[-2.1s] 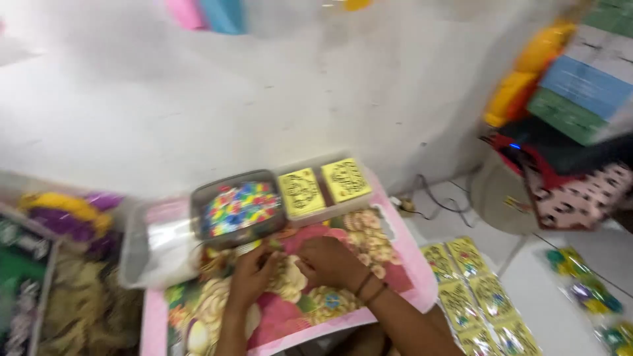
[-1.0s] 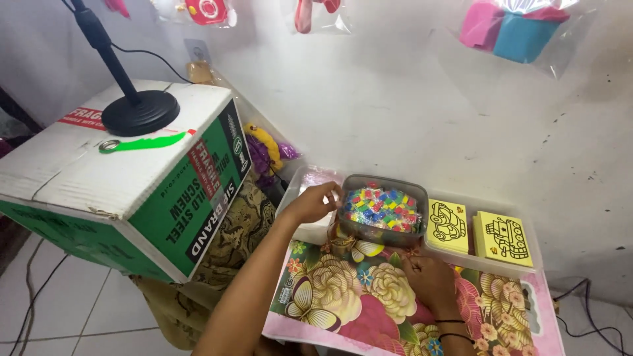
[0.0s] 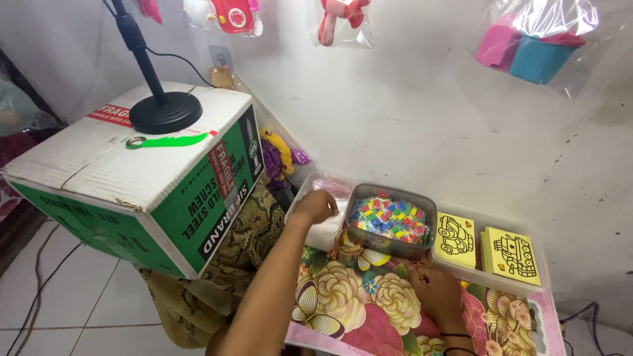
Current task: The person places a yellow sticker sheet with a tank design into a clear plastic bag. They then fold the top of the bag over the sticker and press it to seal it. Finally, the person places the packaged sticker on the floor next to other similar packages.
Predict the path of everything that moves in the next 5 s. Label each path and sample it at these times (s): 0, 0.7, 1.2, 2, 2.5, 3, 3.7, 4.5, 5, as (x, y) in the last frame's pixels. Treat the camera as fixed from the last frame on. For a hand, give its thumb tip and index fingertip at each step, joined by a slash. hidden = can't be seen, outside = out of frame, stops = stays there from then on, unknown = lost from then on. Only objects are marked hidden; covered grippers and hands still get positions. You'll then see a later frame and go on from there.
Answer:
clear plastic bag: (324, 210) (443, 282) (431, 283) (427, 275) (432, 281) (430, 280) (431, 283) (424, 288) (431, 281)
left hand: (333, 214)/(335, 213) (423, 285)/(424, 283) (407, 301)/(410, 296) (409, 286)/(397, 252) (411, 273)/(413, 277) (404, 270)/(396, 278) (401, 269)/(401, 277) (406, 274)/(399, 278) (404, 270)/(404, 270)
right hand: (410, 270)/(429, 292) (477, 287)/(446, 274) (442, 289)/(438, 282) (453, 294)/(460, 286) (454, 291)/(456, 285) (462, 283)/(457, 280) (466, 284)/(459, 284) (462, 285)/(456, 286) (464, 293)/(449, 278)

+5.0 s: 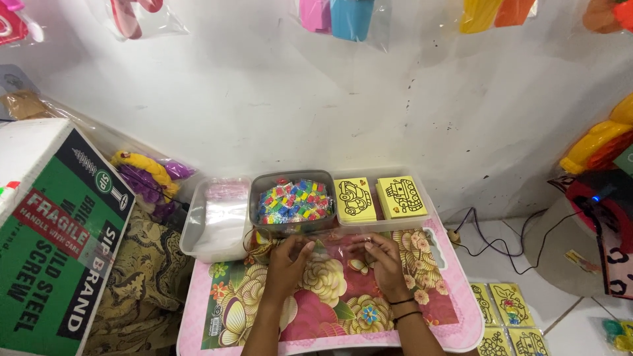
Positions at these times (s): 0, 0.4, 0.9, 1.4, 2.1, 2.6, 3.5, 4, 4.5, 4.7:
left hand: (313, 246)/(313, 246) (314, 256)/(317, 248) (309, 254)/(312, 250) (301, 242)/(309, 252) (302, 240)/(316, 244) (300, 240)/(316, 244) (304, 241)/(316, 251) (312, 248)/(317, 248) stops
right hand: (367, 245)/(352, 237) (362, 251)/(347, 244) (372, 244)/(356, 248) (369, 248)/(355, 239) (368, 249)/(355, 235) (368, 248)/(358, 250) (363, 251)/(354, 246) (366, 245)/(355, 221) (379, 242)/(368, 230) (393, 234)/(389, 229)

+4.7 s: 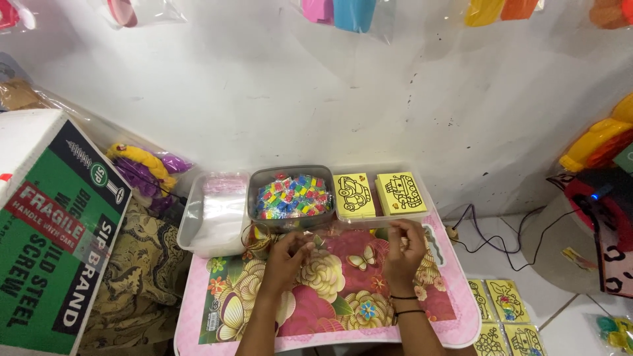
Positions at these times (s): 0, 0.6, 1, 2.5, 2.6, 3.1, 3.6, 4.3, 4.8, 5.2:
clear plastic bag: (341, 237) (330, 238) (332, 237) (327, 247) (328, 248) (328, 245) (330, 243) (331, 243) (330, 247) (326, 248)
yellow tank sticker sheet: (401, 193) (401, 193) (403, 186) (396, 232) (394, 233) (391, 241) (386, 245) (386, 244) (374, 256) (356, 254)
right hand: (392, 231)/(388, 225) (391, 205)/(398, 202) (389, 200)/(397, 200) (402, 239)/(417, 217) (403, 237)/(412, 219) (403, 239)/(405, 219) (397, 241)/(398, 224) (397, 241)/(397, 223) (379, 250)/(379, 225) (375, 254)/(372, 237)

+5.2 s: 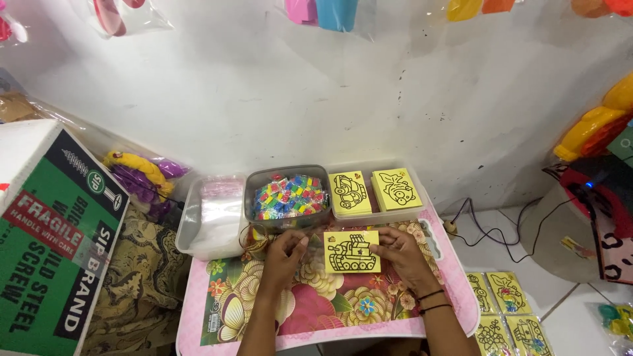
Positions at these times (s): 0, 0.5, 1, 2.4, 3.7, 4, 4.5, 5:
clear plastic bag: (324, 247) (326, 247) (325, 246) (333, 252) (337, 251) (338, 252) (340, 244) (340, 249)
yellow tank sticker sheet: (352, 251) (356, 252) (354, 246) (367, 250) (357, 249) (354, 250) (347, 241) (342, 249)
left hand: (306, 242)/(308, 241) (303, 238)/(312, 243) (308, 245)/(312, 247) (320, 260)/(320, 258) stops
right hand: (372, 251)/(369, 234) (375, 243)/(376, 237) (375, 241)/(377, 236) (366, 246)/(381, 241) (374, 240)/(375, 232) (372, 243)/(373, 236) (373, 241)/(372, 234) (369, 246)/(367, 236)

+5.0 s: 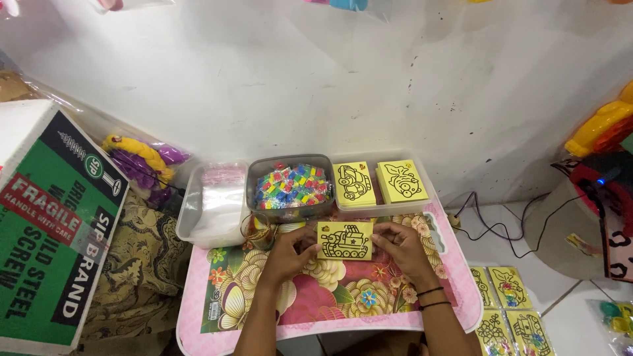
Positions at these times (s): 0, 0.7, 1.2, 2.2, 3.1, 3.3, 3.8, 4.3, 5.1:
yellow tank sticker sheet: (344, 240) (346, 242) (345, 240) (342, 241) (334, 239) (332, 240) (333, 243) (330, 242) (325, 239)
left hand: (318, 248)/(320, 244) (319, 250)/(319, 248) (320, 249)/(319, 248) (320, 246)/(318, 248) (319, 245)/(320, 244) (317, 246)/(320, 239) (323, 247)/(319, 243) (320, 245)/(320, 232) (316, 245)/(315, 232)
right hand: (372, 238)/(371, 228) (369, 246)/(366, 234) (370, 246)/(367, 222) (367, 246)/(364, 235) (372, 247)/(364, 223) (373, 250)/(363, 230) (372, 249)/(363, 225) (372, 250)/(362, 230) (370, 248)/(357, 238)

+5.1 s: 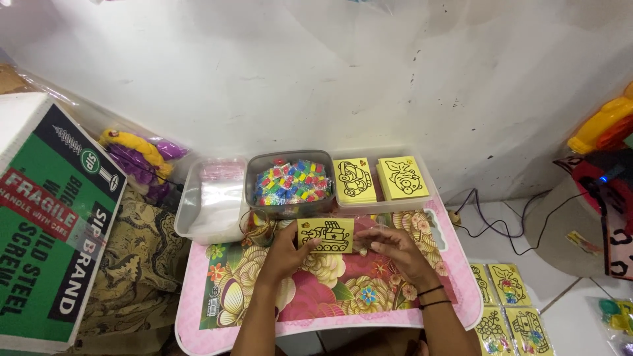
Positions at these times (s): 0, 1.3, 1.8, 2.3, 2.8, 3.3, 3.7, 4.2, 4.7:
clear plastic bag: (336, 236) (330, 233) (323, 236) (328, 235) (330, 232) (330, 230) (333, 235) (334, 241) (332, 246)
yellow tank sticker sheet: (325, 235) (321, 232) (316, 235) (320, 235) (317, 232) (317, 231) (320, 235) (322, 241) (321, 249)
small packet of colorful pieces: hidden hidden hidden hidden (383, 198) (369, 235) (342, 227) (333, 239) (319, 237)
left hand: (316, 241)/(315, 228) (311, 237)/(310, 221) (309, 239)/(307, 226) (309, 239)/(309, 223) (307, 238)/(307, 221) (308, 237)/(305, 220) (310, 240)/(312, 230) (311, 245)/(314, 240) (314, 244)/(315, 250)
right hand: (371, 245)/(358, 234) (324, 187)/(316, 180) (281, 202)/(300, 195) (296, 189)/(308, 185) (391, 209)/(392, 192) (380, 240)/(385, 208) (356, 230)/(362, 201) (344, 241)/(346, 225) (333, 239)/(340, 240)

